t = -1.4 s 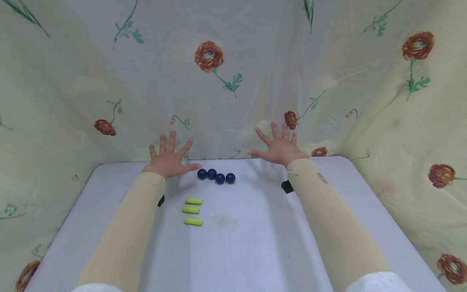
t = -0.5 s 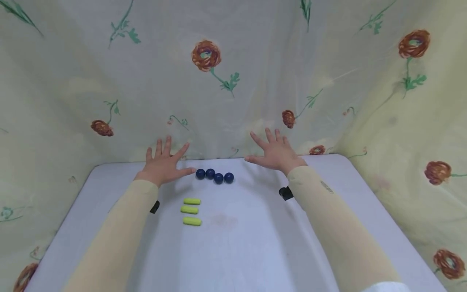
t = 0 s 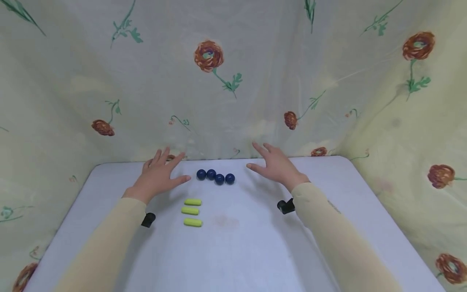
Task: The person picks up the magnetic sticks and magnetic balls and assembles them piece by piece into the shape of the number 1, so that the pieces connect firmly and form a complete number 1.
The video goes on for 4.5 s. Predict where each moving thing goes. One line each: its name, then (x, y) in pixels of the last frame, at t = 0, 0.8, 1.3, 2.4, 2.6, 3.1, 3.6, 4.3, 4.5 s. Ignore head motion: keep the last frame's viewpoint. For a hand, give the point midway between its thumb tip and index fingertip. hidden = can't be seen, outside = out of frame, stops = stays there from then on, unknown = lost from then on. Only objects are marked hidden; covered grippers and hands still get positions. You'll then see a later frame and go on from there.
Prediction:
dark blue magnetic ball: (230, 178) (230, 178) (230, 178) (231, 178) (234, 179) (243, 186) (246, 193) stops
left hand: (196, 164) (193, 192) (196, 209) (198, 218) (198, 219) (198, 219) (198, 218) (200, 221) (204, 220)
right hand: (254, 154) (243, 171) (240, 174) (234, 176) (237, 176) (246, 183) (250, 189) stops

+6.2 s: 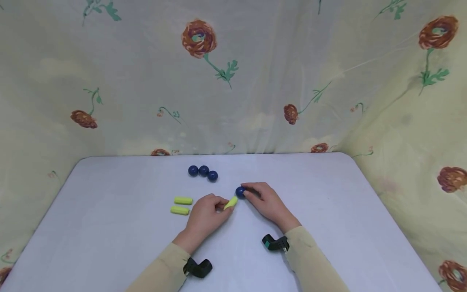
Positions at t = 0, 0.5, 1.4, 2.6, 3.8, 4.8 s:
dark blue magnetic ball: (193, 170) (193, 170) (193, 170) (193, 170) (187, 173) (206, 199)
left hand: (236, 202) (237, 201) (239, 205) (199, 172) (196, 172) (216, 195)

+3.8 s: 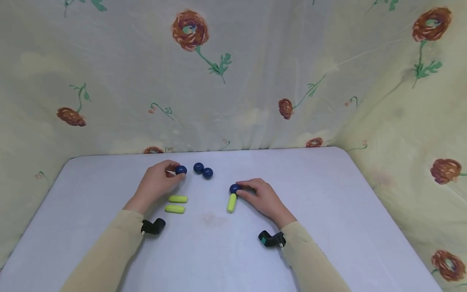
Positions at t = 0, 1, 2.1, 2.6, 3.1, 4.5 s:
dark blue magnetic ball: (181, 170) (202, 196) (211, 212) (217, 216) (219, 217) (227, 216)
left hand: (191, 170) (212, 192) (220, 208) (224, 212) (227, 213) (232, 212)

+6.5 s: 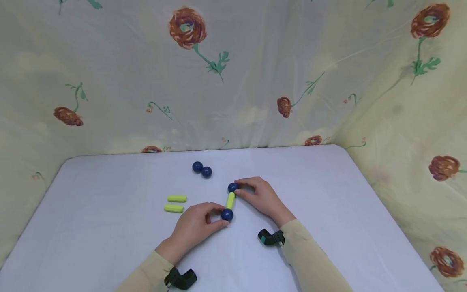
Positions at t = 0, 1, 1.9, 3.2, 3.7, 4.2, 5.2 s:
yellow-green magnetic stick: (174, 208) (173, 208) (175, 211) (181, 214) (193, 216) (198, 218) (207, 221)
left hand: (232, 211) (188, 204) (185, 207) (191, 210) (202, 211) (208, 213) (217, 217)

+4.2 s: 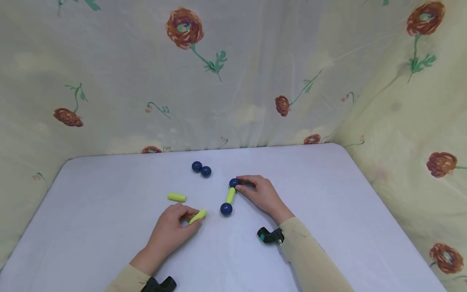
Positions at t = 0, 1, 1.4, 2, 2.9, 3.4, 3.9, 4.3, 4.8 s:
yellow-green magnetic stick: (198, 217) (207, 219) (211, 220) stops
left hand: (208, 212) (216, 215) (220, 215) (223, 214) (222, 213) (222, 213) (222, 213) (221, 213) (218, 219)
right hand: (241, 180) (241, 180) (241, 180) (241, 180) (243, 180) (234, 200) (231, 202) stops

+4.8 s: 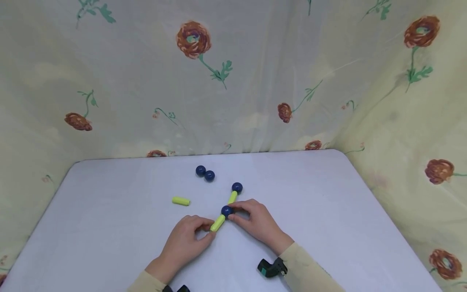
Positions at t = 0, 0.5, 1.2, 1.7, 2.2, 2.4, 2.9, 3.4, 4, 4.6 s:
left hand: (221, 223) (224, 225) (224, 225) (224, 225) (225, 226) (222, 222) (203, 193) (201, 170) (208, 169) (201, 168)

